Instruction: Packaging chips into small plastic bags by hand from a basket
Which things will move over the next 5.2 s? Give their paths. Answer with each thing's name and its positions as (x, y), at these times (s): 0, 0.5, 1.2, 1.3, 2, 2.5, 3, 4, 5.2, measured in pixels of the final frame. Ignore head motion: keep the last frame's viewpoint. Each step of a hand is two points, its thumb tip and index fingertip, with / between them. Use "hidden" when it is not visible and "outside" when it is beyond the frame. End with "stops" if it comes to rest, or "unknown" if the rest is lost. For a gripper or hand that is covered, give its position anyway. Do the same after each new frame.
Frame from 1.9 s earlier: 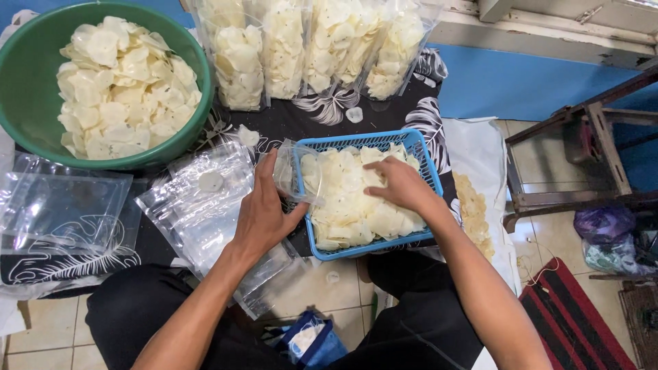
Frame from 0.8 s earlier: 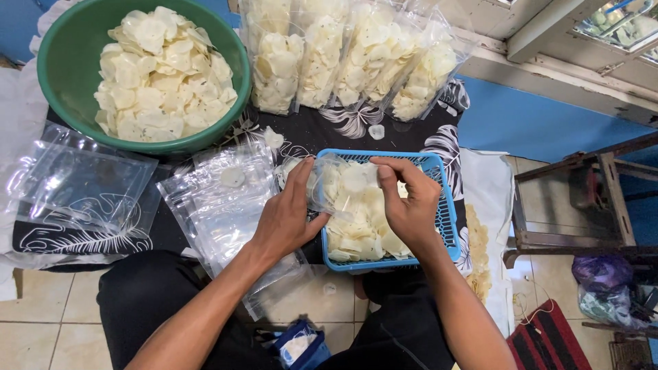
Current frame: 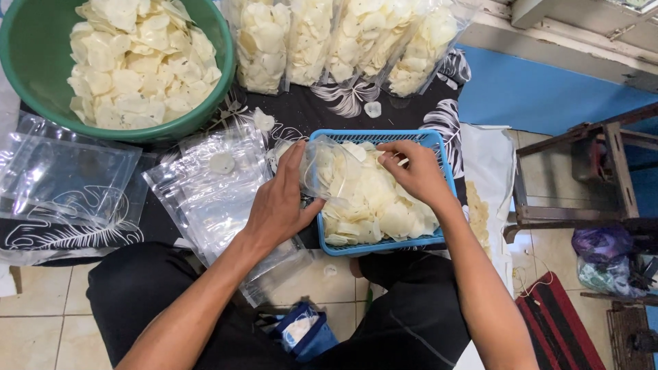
pale round chip: hidden (382, 155) (379, 154) (378, 151) (393, 151) (354, 165) hidden hidden hidden
small bunch of pale chips: hidden hidden hidden hidden hidden hidden hidden (371, 166) (365, 182)
right hand: (384, 160)/(382, 148) (381, 158)/(383, 152) (386, 156)/(385, 136) (390, 154)/(384, 152) (399, 150)/(400, 138) (364, 164)/(360, 160) (398, 138)/(385, 137) (377, 176)/(372, 141) (362, 195)/(360, 176)

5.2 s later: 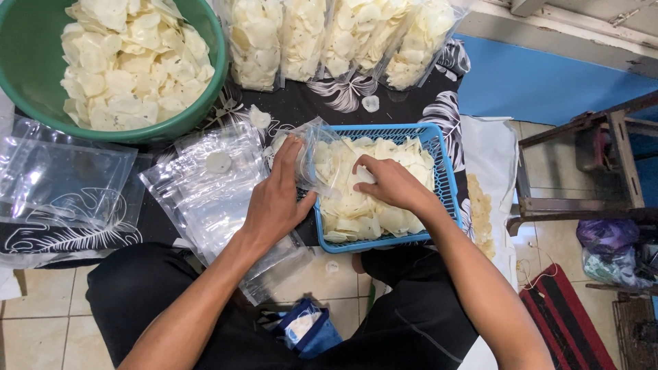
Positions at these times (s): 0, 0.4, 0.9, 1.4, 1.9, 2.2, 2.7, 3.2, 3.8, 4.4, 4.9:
small bunch of pale chips: (364, 176) (400, 144) (368, 163) hidden hidden hidden hidden hidden hidden hidden hidden
pale round chip: hidden hidden hidden hidden hidden hidden hidden hidden (367, 161) (386, 154) hidden
left hand: (309, 189)/(301, 142) (312, 190)/(306, 141) (312, 190)/(307, 141) (312, 189)/(305, 140) (309, 190)/(286, 138) (309, 188)/(291, 139) (311, 190)/(293, 139) (312, 191)/(296, 139) (312, 188)/(296, 139) (315, 189)/(302, 141) (317, 191)/(303, 141)
right hand: (361, 189)/(358, 170) (390, 137)/(390, 144) (369, 160)/(346, 150) (349, 167)/(353, 140) (380, 159)/(380, 145) (366, 180)/(367, 173) (353, 188)/(350, 165) (357, 187)/(357, 167) (364, 171)/(366, 164) (362, 150)/(366, 148) (343, 157)/(351, 123)

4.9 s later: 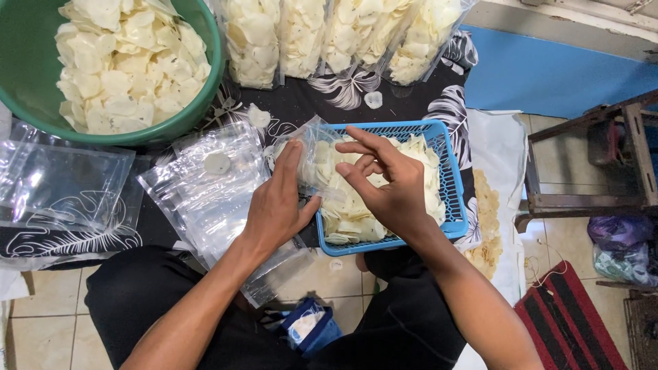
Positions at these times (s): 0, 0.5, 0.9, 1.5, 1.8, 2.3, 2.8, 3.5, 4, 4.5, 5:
small bunch of pale chips: hidden hidden hidden hidden hidden hidden hidden (358, 174) (365, 154) (376, 147) (360, 170)
left hand: (317, 194)/(301, 143) (307, 187)/(283, 138) (312, 188)/(289, 140) (313, 190)/(292, 140) (312, 188)/(291, 140) (313, 189)/(294, 141) stops
right hand: (341, 161)/(350, 125) (386, 157)/(384, 143) (353, 233)/(345, 208) (348, 237)/(337, 219) (356, 215)/(350, 199) (383, 171)/(373, 165) (358, 188)/(353, 165) (350, 180)/(353, 170) (361, 158)/(357, 143) (377, 142)/(376, 154) (347, 157)/(358, 149)

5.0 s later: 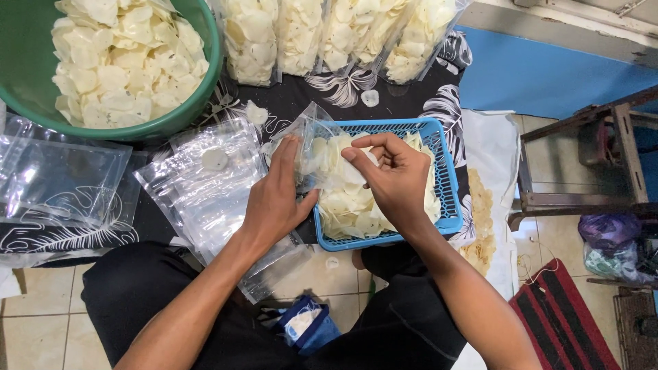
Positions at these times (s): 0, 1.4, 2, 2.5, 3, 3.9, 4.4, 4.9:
pale round chip: hidden hidden hidden (375, 170) (372, 173) (355, 158) hidden hidden
left hand: (314, 187)/(296, 138) (313, 186)/(296, 138) (314, 187)/(297, 138) (314, 188)/(298, 137) (314, 188)/(298, 139) (315, 189)/(300, 138) (316, 189)/(301, 140) (303, 186)/(271, 136)
right hand: (347, 152)/(358, 144) (365, 183)/(372, 162) (383, 177)/(370, 155) (383, 164)/(379, 160) (369, 183)/(370, 173) (371, 142)/(357, 137) (360, 146)/(363, 114) (400, 139)/(401, 125)

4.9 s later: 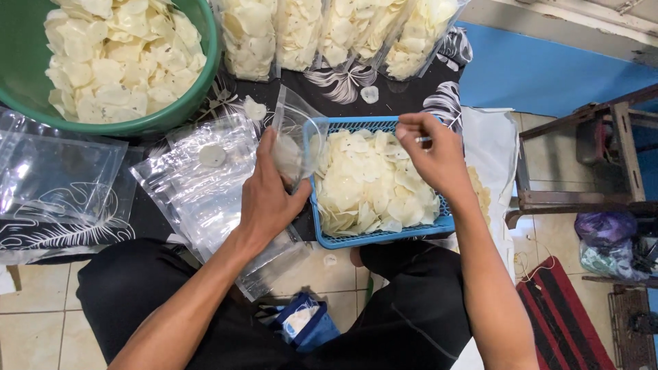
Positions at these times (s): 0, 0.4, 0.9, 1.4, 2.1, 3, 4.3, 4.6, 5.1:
left hand: (302, 183)/(270, 132) (300, 180)/(277, 128) (305, 178)/(280, 130) (306, 179)/(283, 131) stops
right hand: (400, 136)/(401, 121) (340, 224)/(337, 191) (332, 220)/(333, 198) (327, 222)/(328, 202) (380, 181)/(372, 157) (386, 167)/(381, 151) (375, 173)/(371, 157) (383, 164)/(382, 159) (355, 181)/(353, 170)

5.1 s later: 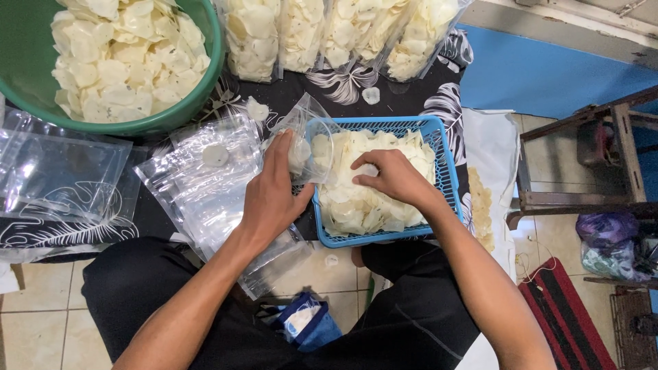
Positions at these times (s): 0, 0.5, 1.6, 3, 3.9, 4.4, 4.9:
clear plastic zip bag: (306, 142) (307, 142) (310, 145) (314, 158) (307, 153) (313, 142) (309, 136)
small bunch of pale chips: (365, 172) (354, 178) (367, 150) hidden hidden hidden hidden
right hand: (357, 180)/(355, 169) (354, 190)/(350, 173) (345, 142)/(349, 123) (406, 139)/(420, 139) (390, 179)/(388, 159) (384, 185)/(375, 160) (379, 161)/(372, 161)

